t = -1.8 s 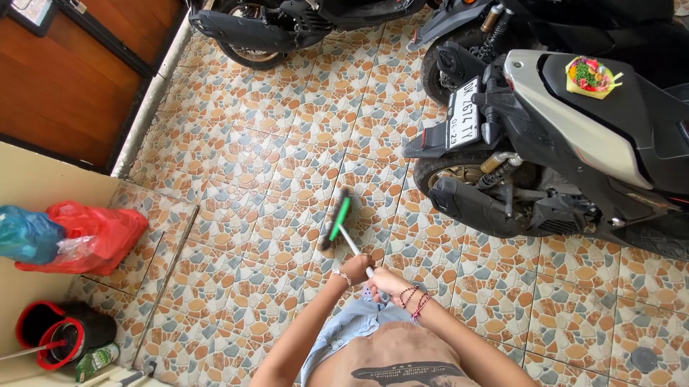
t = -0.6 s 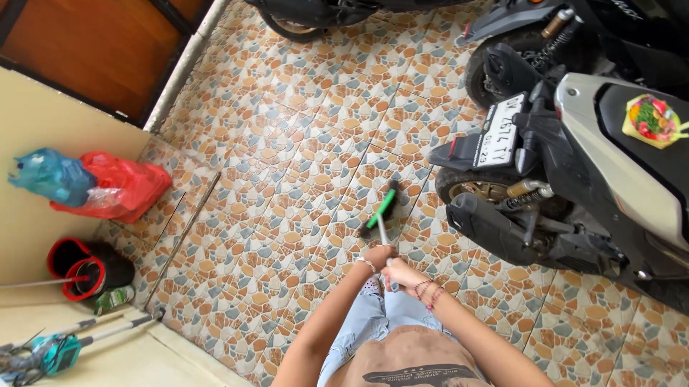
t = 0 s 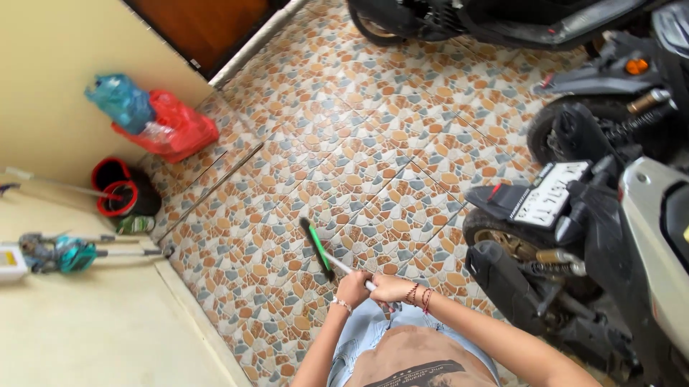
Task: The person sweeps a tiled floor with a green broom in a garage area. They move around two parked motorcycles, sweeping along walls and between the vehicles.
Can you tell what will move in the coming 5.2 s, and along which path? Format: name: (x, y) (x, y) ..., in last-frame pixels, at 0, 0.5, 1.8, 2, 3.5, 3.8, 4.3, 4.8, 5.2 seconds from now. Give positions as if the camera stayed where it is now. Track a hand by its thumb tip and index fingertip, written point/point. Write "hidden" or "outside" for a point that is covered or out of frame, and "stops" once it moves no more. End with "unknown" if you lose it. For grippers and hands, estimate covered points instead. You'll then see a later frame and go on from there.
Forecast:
green broom with black bristles and gray handle: (327, 257) (329, 307) (278, 330) (284, 304) (253, 319) (261, 278) (225, 360) (252, 295) (231, 308)
left hand: (371, 284)/(371, 284) (375, 301)/(372, 297) (332, 319)/(332, 321) (336, 303)/(336, 303) (304, 320)/(295, 311) (296, 321)/(294, 312) (286, 349)/(280, 346) (300, 307)/(299, 302) (280, 332)/(279, 321)
right hand: (373, 299)/(375, 300) (374, 303)/(374, 307) (324, 326)/(330, 331) (326, 308)/(329, 314) (294, 325)/(301, 331) (299, 331)/(299, 326) (269, 363)/(269, 360) (282, 323)/(283, 330) (271, 340)/(274, 337)

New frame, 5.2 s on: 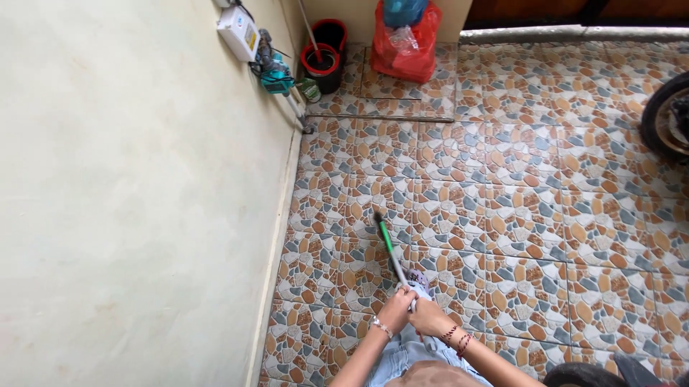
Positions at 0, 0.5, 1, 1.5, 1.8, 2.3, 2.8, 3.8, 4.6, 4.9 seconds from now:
green broom with black bristles and gray handle: (391, 250) (340, 282) (410, 210) (358, 228) (318, 268) (346, 217) (332, 237) (332, 212) (281, 246) (332, 209)
left hand: (409, 309)/(417, 300) (376, 302)/(378, 301) (433, 245)/(437, 245) (391, 265)/(394, 261) (356, 290)/(353, 281) (383, 244)/(381, 246) (350, 266)/(344, 251) (352, 251)/(354, 250) (335, 255)/(329, 249) (362, 244)/(363, 237)
right hand: (412, 313)/(411, 312) (383, 309)/(387, 311) (422, 264)/(427, 268) (393, 266)/(393, 271) (356, 290)/(358, 294) (372, 247)/(376, 260) (342, 271)/(347, 271) (336, 255)/(340, 264) (322, 253)/(326, 257) (351, 250)/(354, 257)

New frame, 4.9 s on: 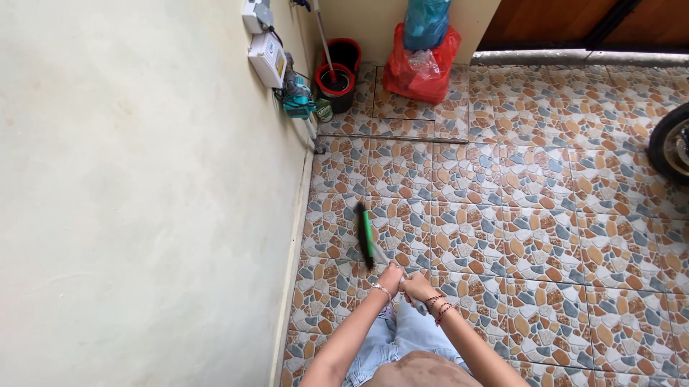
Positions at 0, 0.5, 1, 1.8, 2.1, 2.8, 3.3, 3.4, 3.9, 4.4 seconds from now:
green broom with black bristles and gray handle: (372, 243) (364, 232) (340, 234) (344, 192) (391, 204) (367, 172) (329, 173) (341, 173) (374, 158) (318, 161)
left hand: (402, 279)/(403, 271) (385, 278)/(387, 276) (368, 253)/(366, 254) (367, 229)/(371, 227) (407, 245)/(412, 242) (377, 220)/(383, 214) (354, 214)/(354, 214) (365, 215)/(365, 215) (369, 207)/(373, 207) (343, 206)/(342, 209)
right hand: (399, 289)/(404, 297) (383, 283)/(383, 288) (373, 256)/(376, 253) (380, 231)/(379, 231) (412, 238)/(410, 237) (375, 221)/(375, 222) (355, 203)/(353, 204) (364, 204)/(363, 205) (362, 199)/(360, 202) (341, 196)/(342, 198)

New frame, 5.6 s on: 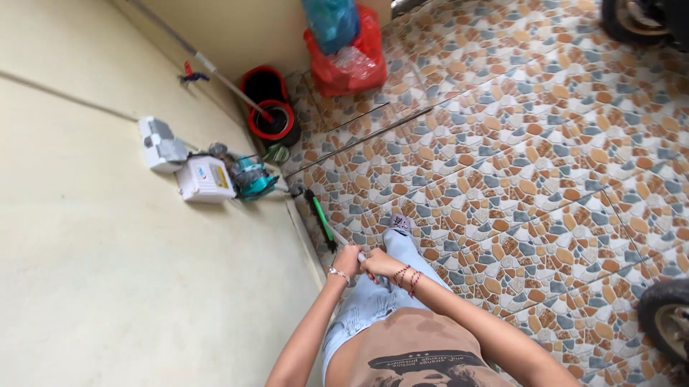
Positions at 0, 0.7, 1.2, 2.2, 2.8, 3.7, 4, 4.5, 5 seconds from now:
green broom with black bristles and gray handle: (329, 228) (404, 180) (407, 162) (381, 132) (311, 138) (396, 99) (328, 109) (373, 92) (395, 76)
left hand: (362, 262)/(365, 257) (432, 223)/(437, 221) (429, 207)/(428, 206) (408, 176)/(415, 175) (345, 188)/(348, 186) (399, 160)/(405, 157) (359, 163)/(359, 162) (390, 145)/(394, 143) (400, 139)/(402, 136)
right hand: (360, 269)/(366, 274) (440, 227)/(440, 232) (417, 219)/(421, 231) (406, 159)/(406, 162) (345, 174)/(346, 179) (383, 152)/(381, 162) (357, 146)/(357, 152) (387, 129)/(393, 133) (391, 124)/(391, 134)

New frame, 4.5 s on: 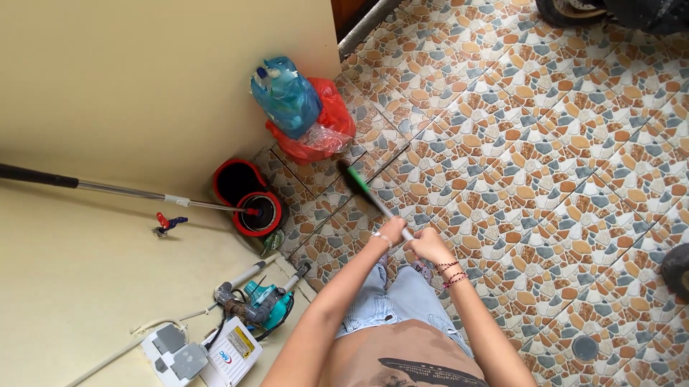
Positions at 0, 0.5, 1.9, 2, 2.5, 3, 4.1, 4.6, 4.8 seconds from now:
green broom with black bristles and gray handle: (371, 195) (397, 187) (437, 139) (424, 155) (452, 114) (462, 166) (469, 189) (488, 190) (486, 151)
left hand: (404, 236)/(407, 232) (419, 243)/(421, 238) (472, 202)/(470, 195) (465, 207)/(462, 202) (457, 174)/(462, 170) (454, 243)/(454, 243) (432, 252)/(437, 254) (441, 214)/(444, 217) (443, 205)/(447, 208)
right hand: (409, 248)/(413, 243) (421, 259)/(424, 270) (509, 191)/(510, 202) (502, 196)/(500, 200) (461, 175)/(465, 169) (461, 252)/(453, 249) (449, 248)/(445, 246) (446, 202)/(443, 203) (454, 209)/(452, 205)

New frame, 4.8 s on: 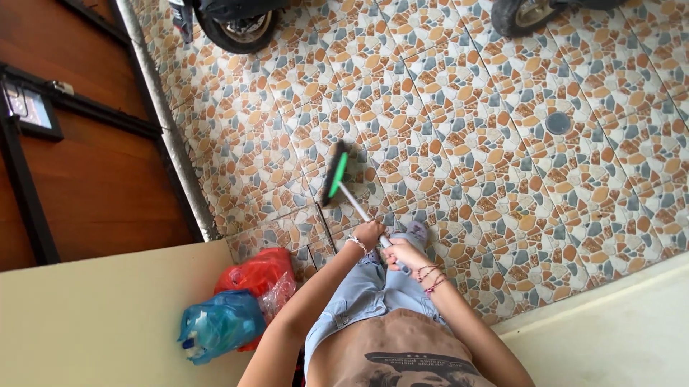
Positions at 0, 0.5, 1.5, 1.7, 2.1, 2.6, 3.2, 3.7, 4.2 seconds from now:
green broom with black bristles and gray handle: (343, 189) (432, 202) (408, 166) (441, 162) (540, 155) (434, 129) (506, 108) (500, 89) (456, 91)
left hand: (379, 235)/(382, 232) (466, 266)/(462, 260) (448, 210)/(445, 204) (485, 209)/(486, 205) (548, 211)/(546, 209) (454, 177)/(452, 175) (537, 170)/(530, 168) (506, 141)/(505, 139) (505, 138)/(501, 127)
right hand: (383, 252)/(380, 249) (480, 274)/(475, 272) (466, 218)/(463, 207) (520, 217)/(512, 213) (559, 213)/(550, 211) (463, 182)/(460, 185) (557, 164)/(547, 166) (506, 139)/(503, 146) (561, 105)/(546, 111)

